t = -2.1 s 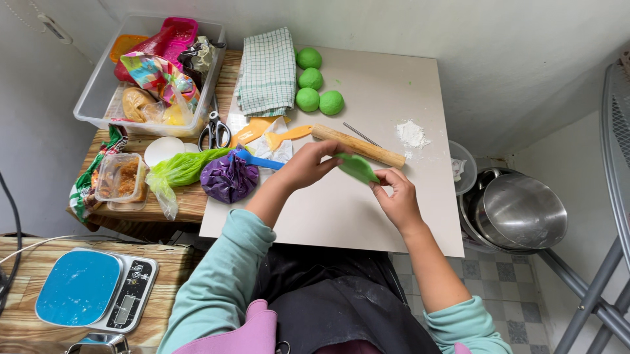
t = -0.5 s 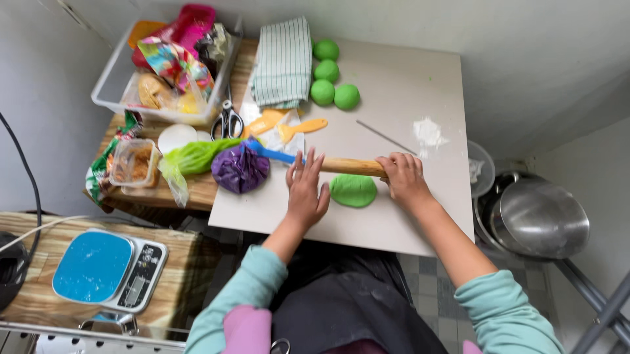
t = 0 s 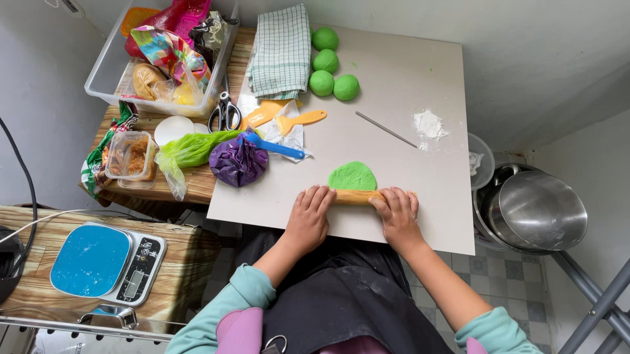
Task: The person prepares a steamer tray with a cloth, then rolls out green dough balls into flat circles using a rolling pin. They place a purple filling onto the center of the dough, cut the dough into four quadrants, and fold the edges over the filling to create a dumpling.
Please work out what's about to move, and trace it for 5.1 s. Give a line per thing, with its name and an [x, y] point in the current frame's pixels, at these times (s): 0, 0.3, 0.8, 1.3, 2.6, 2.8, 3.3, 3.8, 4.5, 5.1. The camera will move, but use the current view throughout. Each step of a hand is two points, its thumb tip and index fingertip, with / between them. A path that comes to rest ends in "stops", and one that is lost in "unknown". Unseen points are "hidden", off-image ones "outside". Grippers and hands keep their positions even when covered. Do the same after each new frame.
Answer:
wooden rolling pin: [355, 198] [360, 183] [347, 160] [366, 187] [374, 205] [385, 175] [378, 136] [383, 133] stops
blue plastic spoon: [275, 148] [275, 148] [275, 148] [275, 148] [275, 148] [275, 148] [275, 148] [275, 148] [262, 138] [276, 140]
left hand: [322, 220]/[334, 191] [328, 200]/[334, 183] [325, 163]/[312, 162] [365, 154]/[353, 153] [347, 236]/[359, 222] [336, 214]/[320, 185] [345, 212]/[325, 179] [277, 182]/[243, 166] [259, 167]/[239, 154] [249, 166]/[236, 155]
right hand: [380, 210]/[371, 200] [381, 187]/[378, 173] [369, 146]/[375, 149] [370, 213]/[384, 202] [389, 201]/[387, 191] [407, 192]/[409, 175] [389, 154]/[398, 140] [346, 156]/[346, 144] [279, 148]/[278, 143] [287, 150]/[289, 139]

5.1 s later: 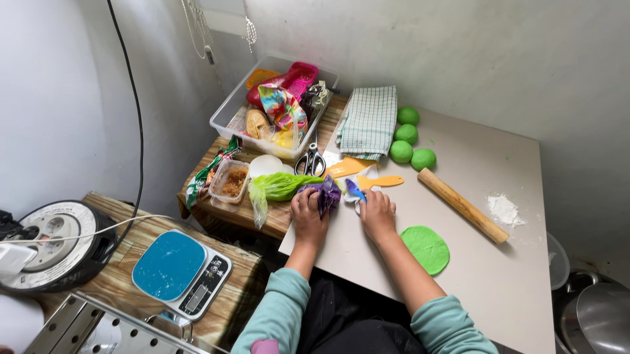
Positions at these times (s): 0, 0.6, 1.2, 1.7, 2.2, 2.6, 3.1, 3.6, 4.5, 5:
plastic bag of purple filling: [323, 195] [326, 201] [331, 201] [348, 246] [346, 257] [342, 269] [334, 265] [331, 242] [319, 264] [357, 244]
blue plastic spoon: [356, 192] [346, 191] [362, 210] [392, 215] [388, 226] [480, 214] [359, 198] [394, 183] [345, 196] [464, 281]
crumpled white tissue: [360, 183] [360, 183] [360, 183] [360, 183] [360, 183] [360, 183] [363, 195] [363, 192] [325, 209] [335, 208]
left hand: [327, 209]/[320, 197] [333, 210]/[320, 195] [333, 208]/[322, 195] [344, 238]/[338, 234] [349, 242]/[347, 227] [333, 246]/[336, 239] [325, 243]/[326, 236] [328, 221]/[324, 213] [328, 251]/[316, 238] [370, 251]/[369, 234]
right hand: [361, 203]/[364, 193] [335, 199]/[342, 198] [347, 209]/[352, 211] [366, 214]/[377, 222] [365, 225]/[373, 234] [457, 214]/[460, 216] [357, 214]/[363, 198] [368, 190]/[380, 191] [339, 201]/[344, 199] [449, 269]/[450, 280]

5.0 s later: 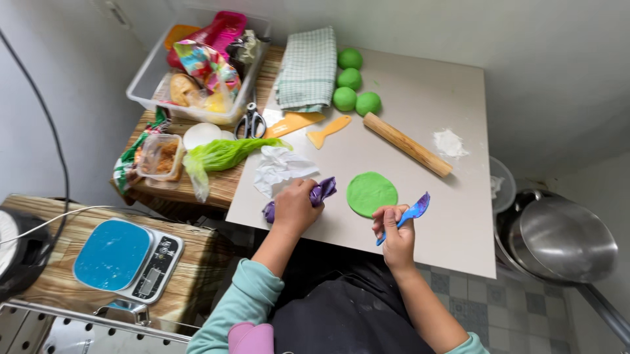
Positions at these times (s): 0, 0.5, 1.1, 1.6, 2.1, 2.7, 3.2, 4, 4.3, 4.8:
plastic bag of purple filling: [303, 200] [304, 197] [287, 201] [292, 191] [306, 199] [330, 192] stops
blue plastic spoon: [405, 217] [340, 213] [329, 198] [328, 189] [365, 208] [373, 211] [378, 210] stops
left hand: [319, 204]/[315, 187] [320, 200]/[312, 184] [305, 207]/[297, 184] [313, 200]/[298, 173] [320, 203]/[317, 183] [342, 192]/[344, 181] [344, 197]/[349, 181] [342, 196]/[350, 183] [344, 197]/[351, 184] [359, 199]/[351, 190]
right hand: [392, 209]/[393, 219] [327, 216]/[334, 218] [314, 198]/[321, 200] [311, 197]/[321, 192] [354, 223]/[365, 213] [379, 223]/[371, 214] [384, 218]/[376, 206] stops

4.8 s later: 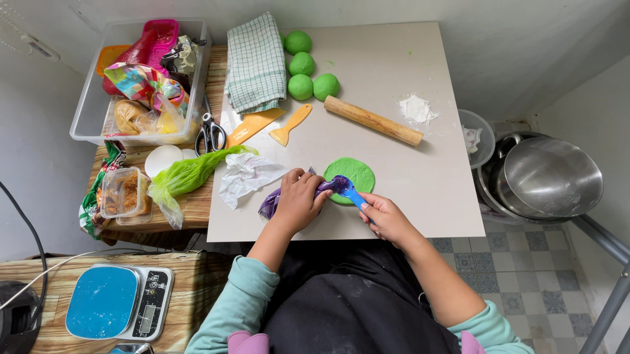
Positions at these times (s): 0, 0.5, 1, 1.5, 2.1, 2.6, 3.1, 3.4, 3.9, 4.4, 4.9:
plastic bag of purple filling: [300, 194] [298, 195] [295, 197] [295, 196] [294, 197] [289, 199] [246, 187] [247, 195] [248, 192] [240, 189] [237, 196]
blue plastic spoon: [357, 199] [357, 198] [361, 193] [357, 197] [361, 184] [357, 184] [357, 181] [359, 181] [357, 182] [370, 184] [364, 178]
dollop of purple filling: hidden [340, 183] [343, 180] [342, 182] [350, 175] [349, 181] stops
left hand: [331, 191]/[323, 184] [328, 190]/[323, 186] [326, 189]/[321, 185] [324, 186]/[320, 182] [321, 184]/[317, 181] [301, 177]/[299, 174] [240, 175]/[225, 172] [239, 189]/[225, 176] [232, 189]/[223, 181] [240, 204]/[220, 193] [343, 204]/[320, 171]
right hand: [363, 205]/[352, 195] [363, 205]/[353, 194] [368, 200]/[357, 190] [363, 203]/[353, 194] [372, 194]/[364, 182] [375, 200]/[369, 193] [376, 196]/[370, 189] [378, 196]/[373, 191] [374, 197]/[369, 190] [382, 191]/[378, 181] [377, 188]/[376, 181]

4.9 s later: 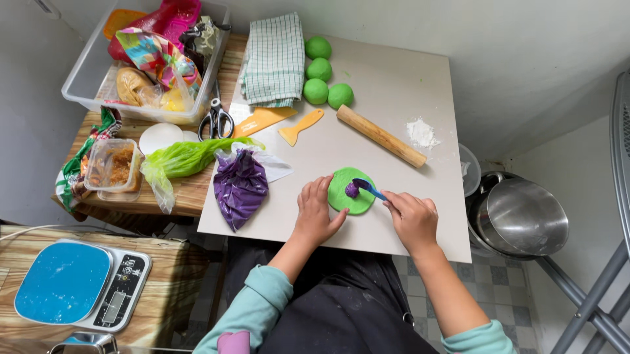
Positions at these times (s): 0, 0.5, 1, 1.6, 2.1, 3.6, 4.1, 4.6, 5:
wooden rolling pin: [381, 136] [381, 136] [381, 136] [381, 136] [381, 136] [383, 139] [349, 158] [352, 165] [357, 173]
blue plastic spoon: [373, 191] [370, 188] [372, 185] [366, 172] [272, 158] stops
left hand: [347, 213]/[331, 176] [348, 215]/[333, 176] [354, 236]/[343, 200] [350, 240]/[344, 210] [337, 243]/[328, 233] [348, 245]/[343, 210] [352, 242]/[341, 203] stops
right hand: [384, 202]/[383, 195] [383, 199]/[382, 194] [386, 197]/[385, 193] [369, 188]/[363, 182] [273, 165]/[274, 165] [357, 135]/[360, 118] [364, 173]/[364, 152] [369, 169]/[360, 159] [375, 183]/[370, 172]

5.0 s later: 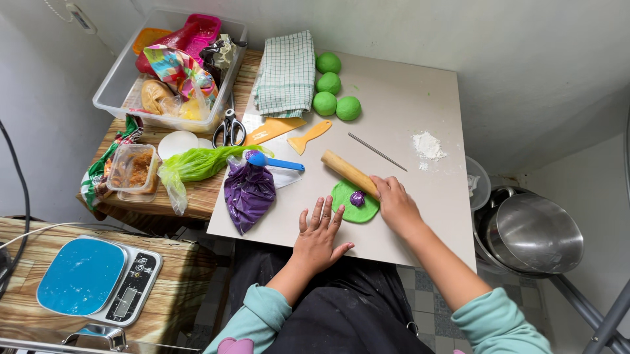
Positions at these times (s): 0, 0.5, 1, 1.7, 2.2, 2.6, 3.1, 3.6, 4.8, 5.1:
wooden rolling pin: [360, 181] [367, 173] [371, 208] [375, 228] [352, 216] [348, 200] [334, 189] [343, 180] [298, 211] [300, 204]
left hand: [354, 247]/[343, 207] [351, 246]/[340, 209] [347, 242]/[328, 209] [335, 241]/[353, 230] [323, 201]/[338, 192] [319, 220]/[316, 202] [320, 217]/[311, 206] [316, 207]/[311, 188] [288, 254]/[276, 252] [295, 253]/[282, 251]
right hand: [378, 191]/[373, 180] [374, 181]/[384, 173] [379, 210]/[378, 192] [395, 228]/[394, 216] [364, 240]/[369, 215] [375, 194]/[370, 183] [352, 179]/[347, 168] [359, 174]/[354, 164] [323, 187]/[321, 174] [362, 192]/[360, 188]

